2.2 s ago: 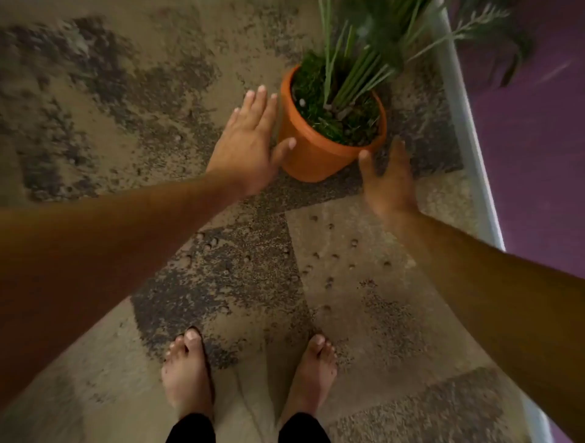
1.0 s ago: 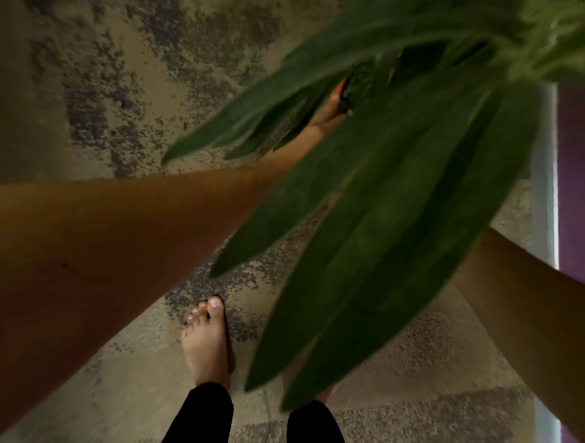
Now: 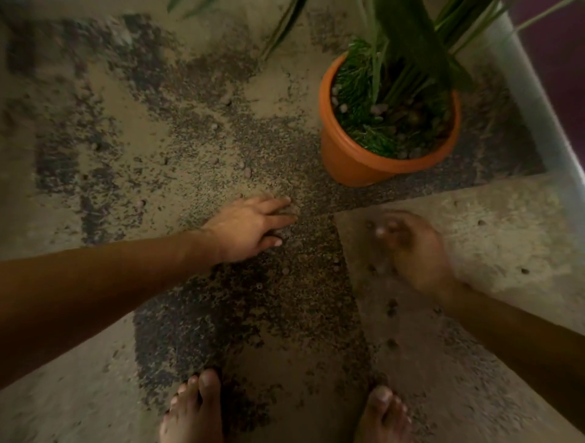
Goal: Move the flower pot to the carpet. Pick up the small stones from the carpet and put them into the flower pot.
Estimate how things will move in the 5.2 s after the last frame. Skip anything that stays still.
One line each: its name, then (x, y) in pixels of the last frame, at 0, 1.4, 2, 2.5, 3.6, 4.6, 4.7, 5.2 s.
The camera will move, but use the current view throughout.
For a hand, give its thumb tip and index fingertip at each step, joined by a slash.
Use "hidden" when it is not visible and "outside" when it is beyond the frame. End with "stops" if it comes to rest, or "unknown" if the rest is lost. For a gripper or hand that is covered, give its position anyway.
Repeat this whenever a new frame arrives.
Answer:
left hand: (283, 235)/(297, 210) (289, 278)/(300, 277) (305, 249)/(316, 249) (349, 210)/(356, 207) (371, 209)/(379, 196) (350, 284)/(357, 274) (349, 278)/(356, 268) (343, 275)/(349, 267)
right hand: (379, 229)/(381, 217) (332, 266)/(326, 261) (344, 264)/(339, 264) (334, 273)/(332, 272) (450, 209)/(449, 202) (399, 279)/(392, 271) (402, 276)/(401, 264) (409, 270)/(410, 264)

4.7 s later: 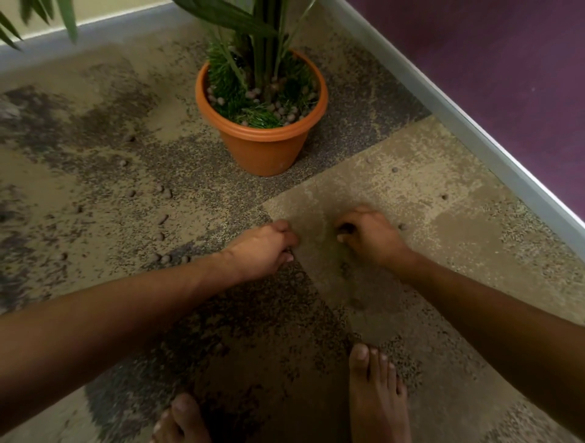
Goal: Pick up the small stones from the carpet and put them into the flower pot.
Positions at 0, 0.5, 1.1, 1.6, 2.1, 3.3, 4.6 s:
left hand: (292, 255)/(297, 244) (286, 253)/(290, 245) (274, 224)/(271, 220) (264, 99)/(261, 83) (293, 189)/(294, 174) (271, 228)/(277, 223) (362, 277)/(379, 263)
right hand: (341, 237)/(338, 227) (346, 229)/(345, 224) (345, 208)/(354, 202) (293, 97)/(301, 82) (342, 170)/(343, 162) (321, 220)/(321, 214) (402, 231)/(400, 218)

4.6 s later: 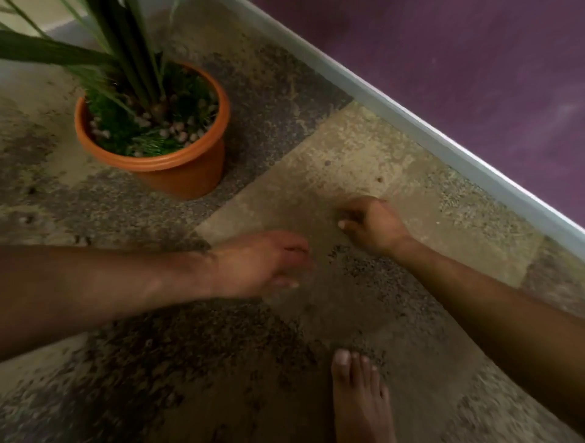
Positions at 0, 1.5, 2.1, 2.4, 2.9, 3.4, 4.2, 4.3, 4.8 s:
small round stone: hidden (380, 176) (368, 169) (337, 150) (310, 151) (176, 98) hidden hidden hidden
small round stone: (327, 164) (327, 164) (327, 164) (327, 164) (309, 155) (190, 102) hidden hidden hidden
left hand: (302, 285)/(318, 266) (300, 159)/(305, 160) (287, 159)/(299, 159) (291, 152)/(302, 150) (210, 153)/(223, 148) (108, 115)/(116, 94) (140, 304)/(156, 284) (152, 328)/(168, 309) (142, 360)/(156, 333)
right hand: (341, 224)/(338, 211) (384, 180)/(373, 172) (373, 177)/(365, 177) (338, 153)/(331, 149) (311, 151)/(305, 151) (186, 106)/(182, 82) (203, 240)/(195, 228) (191, 272)/(183, 259) (171, 422)/(161, 415)

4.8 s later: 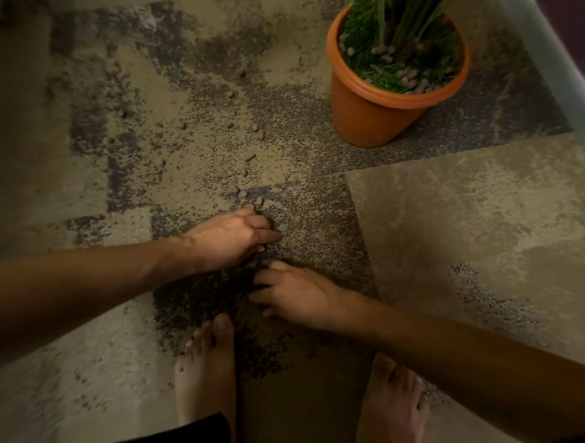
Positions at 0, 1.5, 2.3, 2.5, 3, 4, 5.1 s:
left hand: (264, 247)/(281, 235) (246, 192)/(258, 183) (271, 187)/(276, 179) (278, 186)/(283, 178) (352, 85)/(361, 66) (248, 163)/(252, 147) (189, 179)/(196, 171)
right hand: (264, 305)/(255, 295) (266, 207)/(264, 204) (300, 200)/(301, 199) (300, 199)/(301, 197) (406, 84)/(411, 78) (327, 159)/(324, 145) (244, 165)/(243, 168)

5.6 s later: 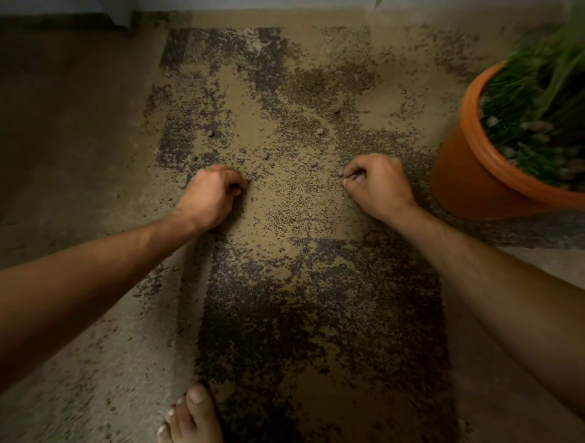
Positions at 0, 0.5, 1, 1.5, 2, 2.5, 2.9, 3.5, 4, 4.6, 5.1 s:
small brown stone: (336, 111) (336, 111) (336, 111) (336, 111) (336, 111) (336, 111) (336, 111) (336, 111) (336, 111) (326, 125) (337, 113)
small pale stone: (320, 132) (320, 132) (320, 132) (320, 132) (320, 132) (320, 132) (320, 132) (314, 143) (309, 152) (326, 128) (336, 115)
small gray stone: (265, 155) (278, 153) (274, 164) (349, 169) (536, 111) hidden hidden hidden hidden hidden hidden
left hand: (236, 187)/(246, 181) (271, 152)/(280, 151) (270, 163)/(281, 160) (351, 171)/(357, 163) (544, 111)/(555, 96) (469, 114)/(478, 108) (299, 200)/(305, 193) (187, 196)/(189, 175) (189, 185)/(195, 178) (202, 141)/(206, 135) (206, 129)/(219, 123)
right hand: (349, 177)/(343, 174) (351, 177)/(341, 174) (350, 177)/(346, 174) (416, 190)/(419, 179) outside outside (436, 182)/(425, 174) (301, 170)/(301, 148) (307, 146)/(305, 146) (326, 117)/(320, 119) (336, 109)/(330, 108)

